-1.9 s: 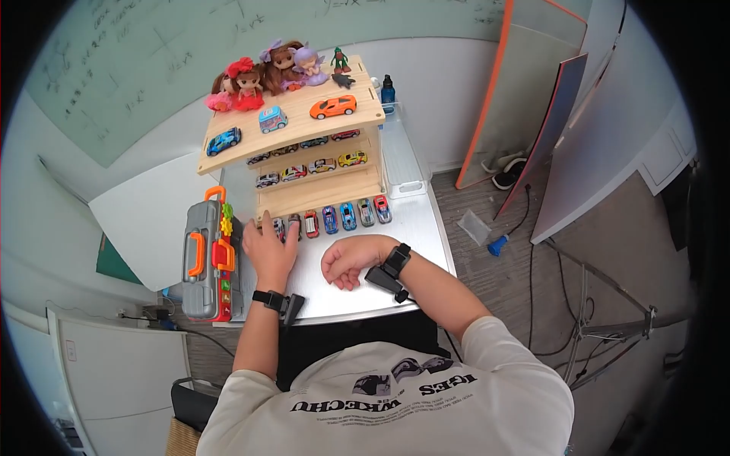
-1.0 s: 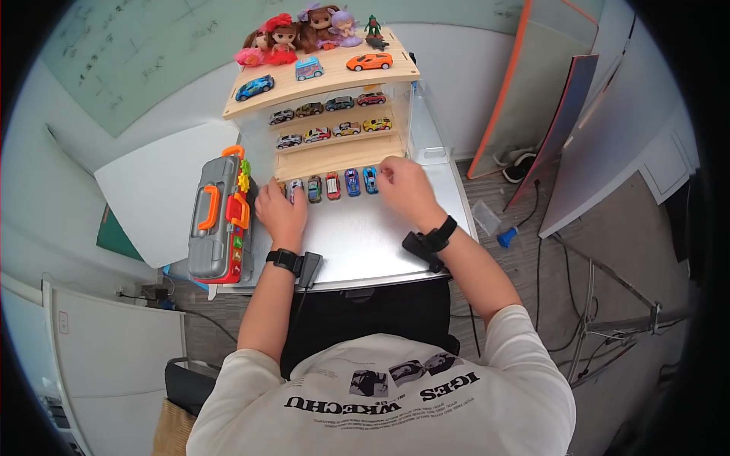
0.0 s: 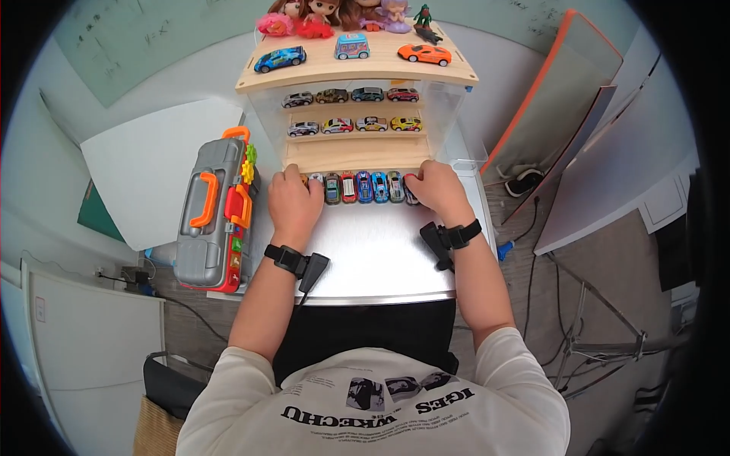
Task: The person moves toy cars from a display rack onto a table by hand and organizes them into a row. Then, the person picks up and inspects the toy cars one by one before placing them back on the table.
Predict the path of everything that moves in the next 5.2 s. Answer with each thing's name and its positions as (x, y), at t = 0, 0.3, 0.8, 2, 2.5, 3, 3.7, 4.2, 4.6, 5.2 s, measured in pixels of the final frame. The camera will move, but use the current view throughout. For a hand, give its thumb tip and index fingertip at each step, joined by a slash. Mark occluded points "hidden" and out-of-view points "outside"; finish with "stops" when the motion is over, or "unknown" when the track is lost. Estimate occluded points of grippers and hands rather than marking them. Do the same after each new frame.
red and blue toy car: (411, 190) (416, 194) (343, 151) (303, 157) stops
small yellow-orange toy car: (303, 179) (305, 180) (306, 178) (322, 172) (336, 166) (341, 152) stops
silver toy car: (396, 187) (396, 187) (396, 187) (396, 187) hidden hidden hidden (399, 182) (397, 165) (375, 150)
left hand: (311, 180)/(297, 169) (306, 183)/(298, 177) (306, 185)/(293, 189) (321, 173)/(314, 160) (312, 170)/(310, 175) (320, 188)/(305, 191) stops
right hand: (410, 178)/(422, 180) (417, 197)/(429, 192) (349, 157)/(355, 150) (326, 192)/(325, 168) (340, 175)/(339, 158) (341, 158)/(344, 149) (339, 166)/(340, 164) (398, 190)/(405, 184) (402, 174)/(406, 170) (380, 156)/(379, 147)

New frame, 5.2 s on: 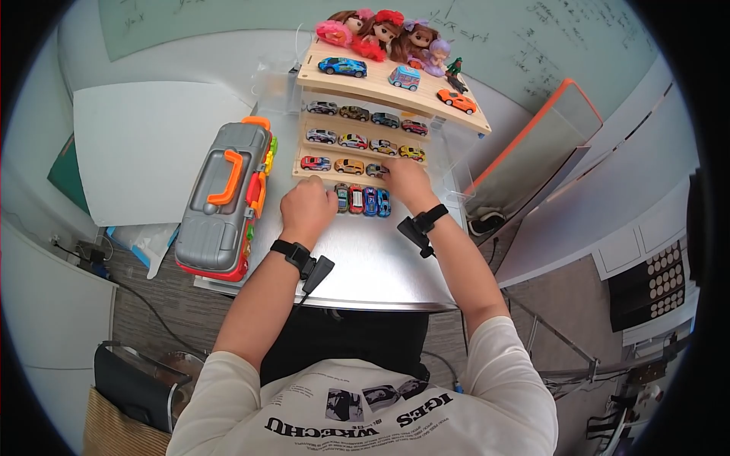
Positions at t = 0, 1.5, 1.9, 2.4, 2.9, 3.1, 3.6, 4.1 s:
light blue toy car: (383, 203) (404, 176) stops
dark blue toy car: (370, 201) (370, 201) (370, 201) (386, 201) stops
red toy car with white roof: (356, 199) (356, 199) (356, 199) (363, 199) (371, 200) stops
white and pink toy car: (328, 193) (328, 193) (328, 193) (331, 198) (337, 198) (344, 198) stops
left hand: (328, 191)/(316, 192) (329, 190)/(315, 191) (331, 191)/(317, 191) (348, 207)/(341, 181) (347, 212)/(354, 183) (358, 216)/(359, 186) (357, 218)/(352, 185) (358, 219)/(354, 189)
right hand: (387, 176)/(386, 169) (415, 177)/(415, 179) (386, 190)/(392, 194) (373, 200)/(382, 206) (377, 218)/(379, 190) (377, 220)/(380, 192) (376, 221)/(379, 195) (373, 220)/(375, 196)

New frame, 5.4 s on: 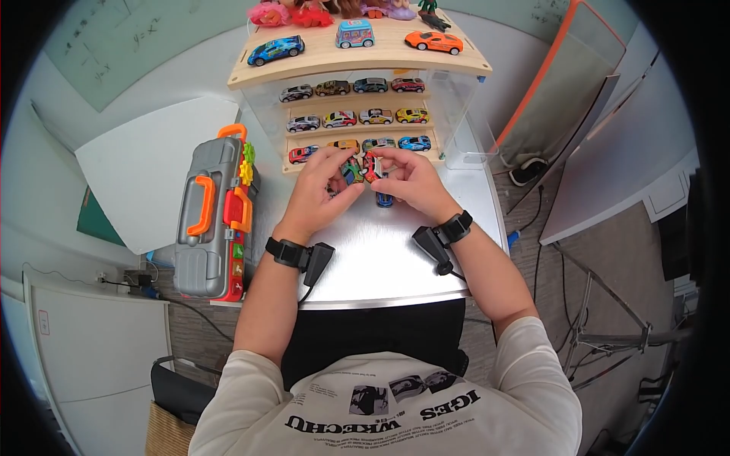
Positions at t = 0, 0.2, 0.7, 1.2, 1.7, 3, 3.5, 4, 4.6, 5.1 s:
red toy car with white roof: (372, 168) (371, 173) (371, 176) (373, 176) (372, 177) (387, 157) stops
green toy car: (352, 172) (358, 174) (358, 176) (359, 176) (359, 177) (300, 193) (298, 189) (291, 229) (304, 185) (289, 220)
left hand: (358, 189)/(355, 152) (360, 192)/(356, 152) (362, 198)/(355, 153) (361, 198)/(356, 153) (363, 200)/(359, 154) (305, 205)/(298, 175) (307, 195)/(294, 184) (296, 235)/(283, 235) (309, 192)/(295, 196) (294, 224)/(283, 225)
right hand: (373, 187)/(371, 154) (372, 195)/(369, 160) (372, 199)/(367, 160) (374, 198)/(369, 157) (372, 201)/(366, 161) (384, 173)/(386, 146) (384, 175)/(387, 141) stops

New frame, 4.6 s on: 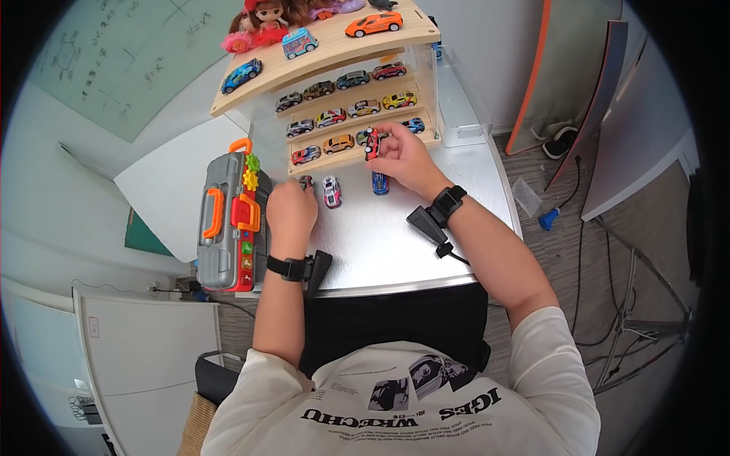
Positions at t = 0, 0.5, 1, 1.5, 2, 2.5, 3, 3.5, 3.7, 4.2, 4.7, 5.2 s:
green toy car: (306, 184) (297, 217) (295, 226) (307, 199) (312, 186) (297, 223) (307, 198) (301, 199) (296, 185) stops
left hand: (309, 190)/(297, 195) (299, 220)/(289, 222) (297, 230)/(288, 233) (308, 206)/(298, 210) (312, 192)/(301, 196) (300, 228)/(288, 229) (309, 204)/(299, 208) (303, 204)/(293, 208) (301, 188)/(290, 194) (300, 185)/(288, 191) stops

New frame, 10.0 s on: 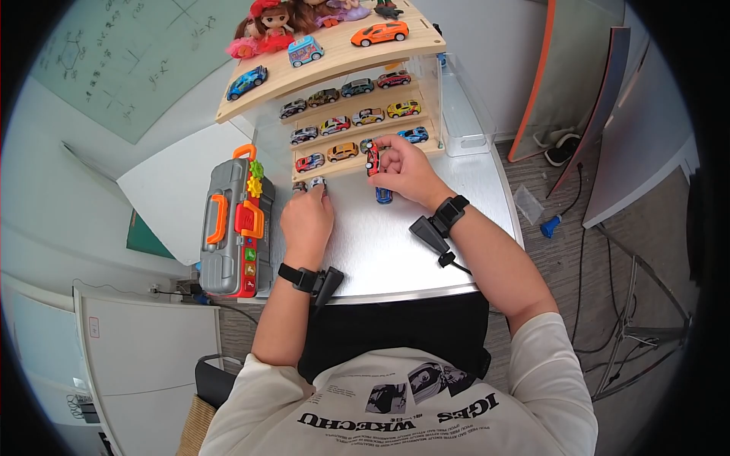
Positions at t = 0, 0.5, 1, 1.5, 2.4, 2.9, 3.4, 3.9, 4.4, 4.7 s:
red toy car with white roof: (373, 160) (374, 158) (346, 178) (331, 191) (334, 189) (326, 190) (330, 188) (329, 188) (329, 188) (324, 193)
left hand: (324, 197)/(320, 188) (310, 205)/(298, 188) (302, 215)/(285, 200) (300, 212)/(290, 201) (300, 213)/(289, 202) (300, 214)/(290, 202) (300, 214)/(290, 202) (311, 214)/(290, 202) stops
right hand: (370, 182)/(373, 149) (370, 179)/(373, 145) (353, 192)/(346, 157) (338, 202)/(339, 182) (339, 200)/(339, 176) (330, 199)/(328, 194) (334, 198)/(328, 197) (333, 198)/(330, 198) (332, 199)/(332, 199) (333, 198)/(327, 190)

